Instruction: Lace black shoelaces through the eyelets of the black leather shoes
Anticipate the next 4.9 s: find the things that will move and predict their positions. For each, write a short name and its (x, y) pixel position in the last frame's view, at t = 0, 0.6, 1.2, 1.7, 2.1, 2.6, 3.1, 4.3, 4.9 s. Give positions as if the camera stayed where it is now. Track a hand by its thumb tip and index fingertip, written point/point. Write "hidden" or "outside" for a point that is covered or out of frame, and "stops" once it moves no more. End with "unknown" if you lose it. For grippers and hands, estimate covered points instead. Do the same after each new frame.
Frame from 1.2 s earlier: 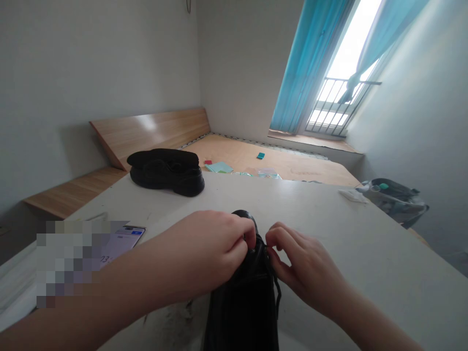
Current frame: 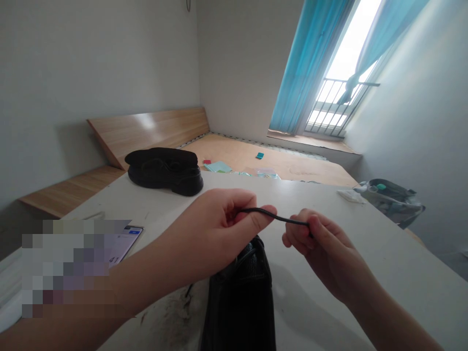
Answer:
black shoelace: (278, 217) (195, 234) (230, 244) (257, 232) (260, 236) (273, 238) (267, 233) (276, 252) (266, 267)
left hand: (274, 207)/(242, 234) (245, 193)/(224, 221) (209, 237)/(213, 235) (234, 243)/(226, 250) (239, 236)/(233, 241) (254, 250)/(243, 256) (243, 215)/(256, 222) (267, 274)/(240, 298) (253, 234)/(240, 247)
right hand: (306, 214)/(304, 242) (259, 240)/(262, 245) (265, 233)/(266, 243) (280, 222)/(281, 238) (269, 240)/(275, 248) (283, 237)/(274, 233) (269, 233)/(264, 249) (292, 249)/(282, 266) (278, 234)/(267, 241)

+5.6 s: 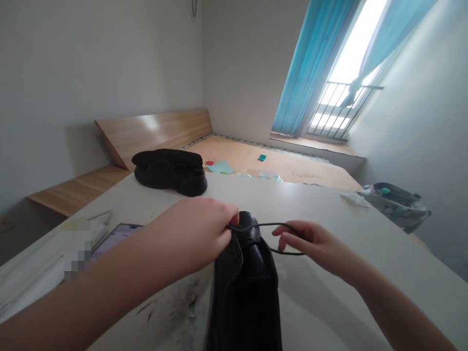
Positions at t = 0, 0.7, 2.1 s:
black leather shoe: (246, 289) (246, 289) (258, 323)
black shoelace: (276, 232) (296, 200) (298, 251)
left hand: (228, 230)/(232, 234) (258, 201)/(249, 224) (261, 265)/(285, 267)
right hand: (278, 240)/(281, 246) (320, 201)/(329, 220) (284, 236)/(281, 241)

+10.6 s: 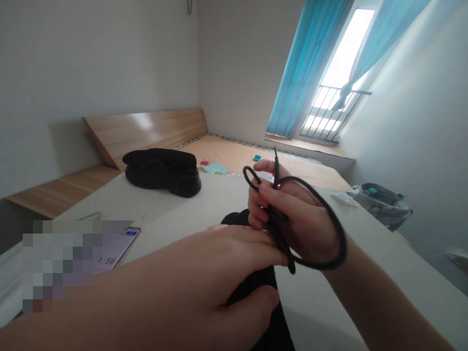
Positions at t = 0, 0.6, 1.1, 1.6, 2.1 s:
black leather shoe: (233, 220) (228, 222) (227, 222) (221, 242) (217, 258)
black shoelace: (292, 219) (251, 248) (249, 278) (241, 265) (228, 230)
black insole: (262, 288) (262, 276) (258, 276) (257, 274) (237, 229)
left hand: (263, 282)/(291, 276) (241, 298)/(246, 314) (219, 287)/(225, 301) unknown
right hand: (256, 184)/(254, 172) (268, 235)/(243, 230) (262, 214)/(244, 208) (261, 199)/(250, 203) (270, 187)/(262, 187)

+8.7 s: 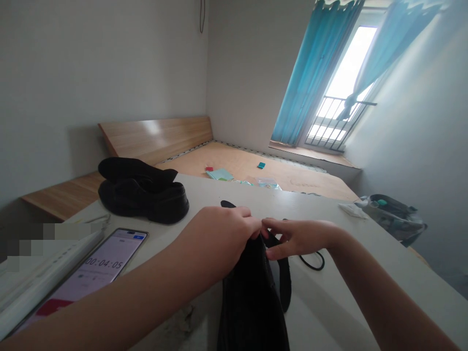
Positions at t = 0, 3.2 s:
black leather shoe: (251, 292) (246, 311)
black insole: (275, 250) (270, 289)
left hand: (240, 234)/(250, 241) (247, 311)/(263, 249)
right hand: (268, 263)/(265, 246) (306, 336)/(334, 350)

